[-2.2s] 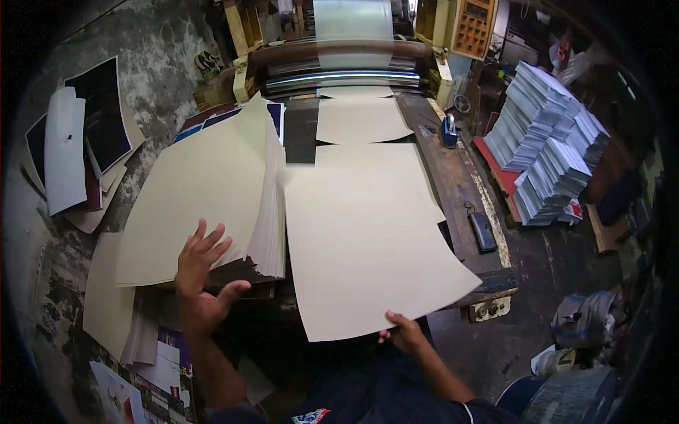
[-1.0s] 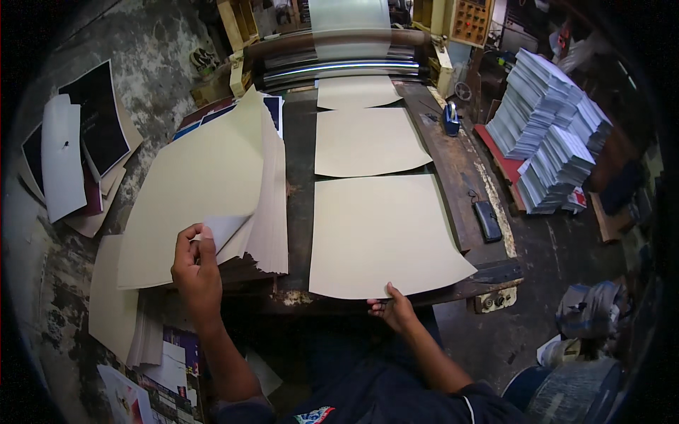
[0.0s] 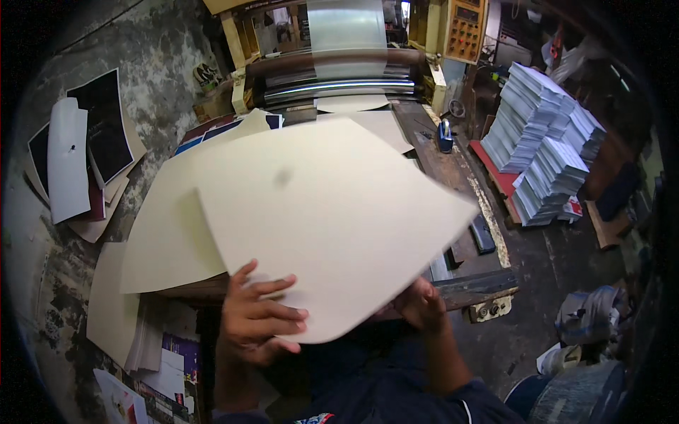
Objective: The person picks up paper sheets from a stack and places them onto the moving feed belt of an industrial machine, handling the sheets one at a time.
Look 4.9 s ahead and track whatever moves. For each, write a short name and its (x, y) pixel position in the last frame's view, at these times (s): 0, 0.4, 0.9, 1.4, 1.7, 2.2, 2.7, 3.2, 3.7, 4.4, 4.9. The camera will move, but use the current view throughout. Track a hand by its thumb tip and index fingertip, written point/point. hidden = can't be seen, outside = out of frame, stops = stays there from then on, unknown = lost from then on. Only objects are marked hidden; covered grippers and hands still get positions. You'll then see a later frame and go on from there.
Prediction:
cream paper sheet: (324, 223) (382, 275) (387, 291) (383, 263) (383, 244) (380, 219) (366, 120) stops
cream paper sheet: (168, 228) (168, 228) (168, 228) (210, 195) (214, 197) (195, 198) (334, 209) (371, 268) (385, 293) (382, 240) (378, 219)
cream paper sheet: hidden hidden hidden hidden hidden hidden (178, 224) (178, 224) (216, 203) (219, 208) (212, 204)
left hand: (304, 350)/(299, 325) (260, 241)/(254, 200) (239, 268)/(242, 229) (206, 234)/(221, 242) (226, 246)/(223, 245) (181, 242)/(196, 246) (300, 357)/(295, 319) (264, 287)/(240, 244) (230, 255)/(233, 255) (253, 268)/(245, 254) (226, 270)/(232, 256)
right hand: (431, 290)/(387, 266) (390, 328)/(384, 332) (385, 349)/(374, 352) (388, 314)/(374, 320) (385, 292)/(370, 300) (382, 263)/(369, 267) (420, 270)/(376, 248) (395, 337)/(388, 337) (385, 351)/(376, 354) (385, 282)/(371, 289) (381, 261)/(369, 264)

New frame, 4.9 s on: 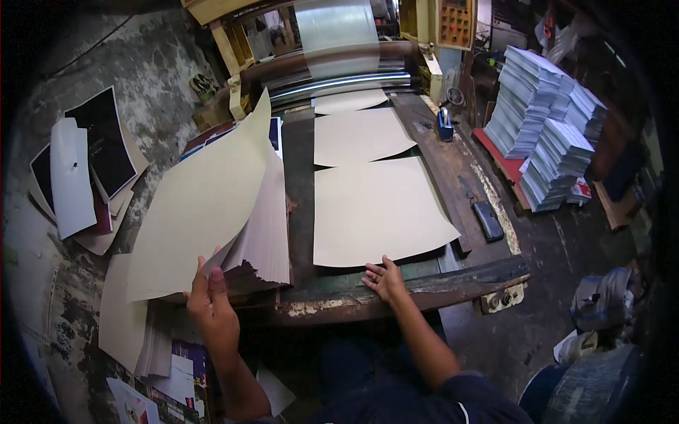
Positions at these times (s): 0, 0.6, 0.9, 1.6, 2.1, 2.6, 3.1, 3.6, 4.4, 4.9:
cream paper sheet: (377, 212) (349, 103) stops
cream paper sheet: (199, 207) (398, 249) (391, 292) (383, 257) (383, 231) (343, 105) stops
cream paper sheet: hidden (195, 211) (195, 211) (196, 209) (194, 207) (304, 229) (385, 291) (384, 290) (385, 238) (373, 182)
cream paper sheet: hidden hidden hidden hidden hidden (164, 242) (164, 242) (201, 208) (200, 204) (264, 197)
left hand: (219, 272)/(226, 257) (305, 348)/(290, 286) (255, 292)/(227, 223) (206, 247)/(220, 243) (198, 245)/(206, 247) (300, 372)/(297, 331) (255, 315)/(231, 264) (222, 263)/(222, 253) (213, 257)/(214, 260) (222, 300)/(244, 294)
right hand: (385, 255)/(374, 260) (402, 304)/(395, 309) (387, 352)/(379, 355) (390, 305)/(375, 313) (388, 276)/(373, 282) (428, 284)/(385, 268) (396, 346)/(389, 351) (394, 350)/(383, 354) (394, 291)/(381, 295) (403, 285)/(386, 277)

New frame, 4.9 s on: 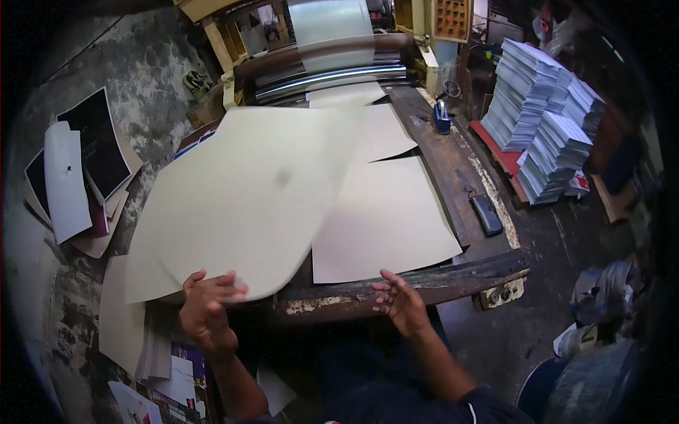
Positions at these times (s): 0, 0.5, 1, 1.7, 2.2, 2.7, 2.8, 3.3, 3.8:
cream paper sheet: (255, 196) (355, 260) (389, 292) (386, 264) (382, 234) (378, 213) stops
cream paper sheet: (143, 278) (143, 278) (192, 207) (191, 204) (190, 205) (186, 202) (224, 196) (375, 249) (386, 287)
cream paper sheet: hidden hidden hidden hidden hidden hidden (140, 285) (140, 285) (190, 211)
left hand: (215, 304)/(238, 296) (283, 347)/(275, 308) (230, 269)/(217, 251) (199, 248)/(203, 270) (210, 249)/(210, 264) (189, 262)/(203, 258) (232, 289)/(236, 276) (281, 344)/(269, 295) (221, 266)/(218, 253)
right hand: (402, 281)/(384, 273) (403, 315)/(396, 311) (399, 355)/(390, 357) (398, 320)/(386, 325) (395, 284)/(381, 290) (395, 272)/(383, 273) (397, 267)/(381, 265) (397, 303)/(390, 309) (392, 347)/(382, 351)

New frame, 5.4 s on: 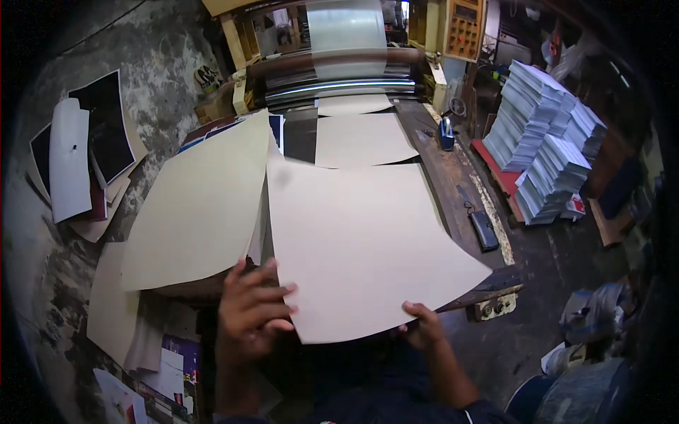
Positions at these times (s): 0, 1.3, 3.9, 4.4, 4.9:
cream paper sheet: (366, 249) (380, 270) (360, 104) stops
cream paper sheet: (199, 207) (196, 204) (378, 276) (382, 245) (394, 142)
cream paper sheet: hidden hidden (206, 208) (206, 208) (218, 195)
left hand: (299, 324)/(287, 309) (209, 241)/(223, 239) (88, 297)/(65, 205) (242, 268)/(237, 218) (199, 231)/(213, 241)
right hand: (410, 302)/(396, 298) (400, 319)/(384, 323) (395, 326)/(382, 328) (395, 293)/(380, 297) (448, 306)/(391, 262)

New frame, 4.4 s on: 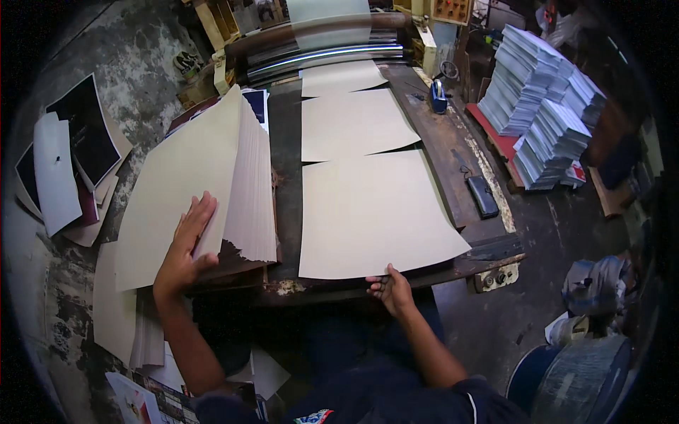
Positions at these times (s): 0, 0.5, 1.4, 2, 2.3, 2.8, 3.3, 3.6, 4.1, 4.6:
cream paper sheet: (373, 215) (376, 89) stops
cream paper sheet: (178, 185) (189, 182) (257, 168) (375, 240) (378, 237) (372, 199) (360, 143) stops
cream paper sheet: hidden hidden hidden (178, 175) (177, 178) (171, 182) (326, 180) (386, 218) (389, 251) (390, 243)
left hand: (219, 256)/(213, 202) (174, 223)/(193, 229) (234, 300)/(247, 269) (224, 257)/(212, 225) (203, 243)/(209, 227) (172, 223)/(186, 224) (287, 328)/(291, 309) (285, 318)/(284, 308) (381, 359)/(381, 354) (386, 346)/(377, 343)
right hand: (391, 265)/(375, 269) (440, 291)/(375, 238) (403, 230)/(366, 220) (380, 297)/(369, 300) (379, 293)/(366, 298) (381, 250)/(365, 255) (425, 250)/(391, 228) (384, 276)/(376, 280) (366, 306)/(353, 313) (366, 305)/(354, 311)

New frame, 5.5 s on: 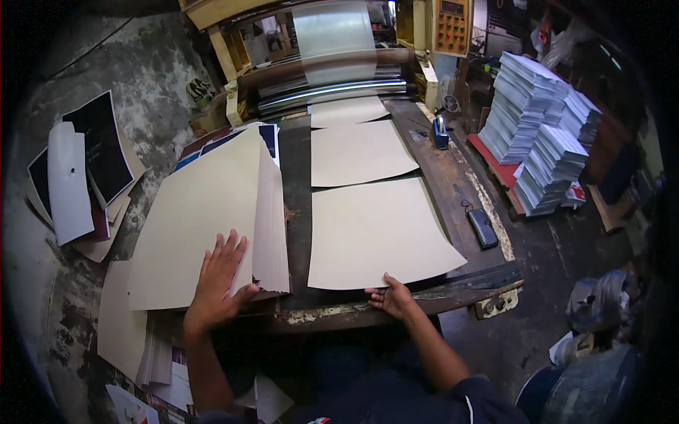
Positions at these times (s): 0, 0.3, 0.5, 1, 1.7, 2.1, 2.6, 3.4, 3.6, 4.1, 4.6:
cream paper sheet: (379, 233) (372, 219) (371, 210) (330, 134) stops
cream paper sheet: (196, 217) (195, 222) (194, 214) (308, 227) (383, 278) (381, 253) (372, 231) (353, 187) stops
cream paper sheet: hidden hidden hidden (163, 252) (203, 219) (195, 218) (186, 218) (368, 262) (374, 280) (373, 282) (383, 293)
cream paper sheet: hidden hidden hidden hidden hidden hidden hidden (342, 335) (356, 345) (348, 360) (372, 220)
left hand: (262, 288)/(243, 240) (243, 282)/(239, 252) (181, 243)/(195, 244) (311, 349)/(308, 322) (230, 266)/(234, 262) (221, 254)/(213, 232) (210, 260)/(190, 240) (312, 312)/(320, 294) (313, 313)/(315, 296) (311, 325)/(318, 306) (315, 332)/(322, 313)
right hand: (387, 273)/(372, 282) (385, 256)/(373, 264) (383, 247)/(373, 253) (415, 268)/(375, 250) (385, 334)/(376, 338) (386, 300)/(374, 308) (389, 283)/(380, 284) (412, 303)/(399, 301) (411, 334)/(395, 335) (396, 346)/(388, 350) (406, 316)/(397, 318)

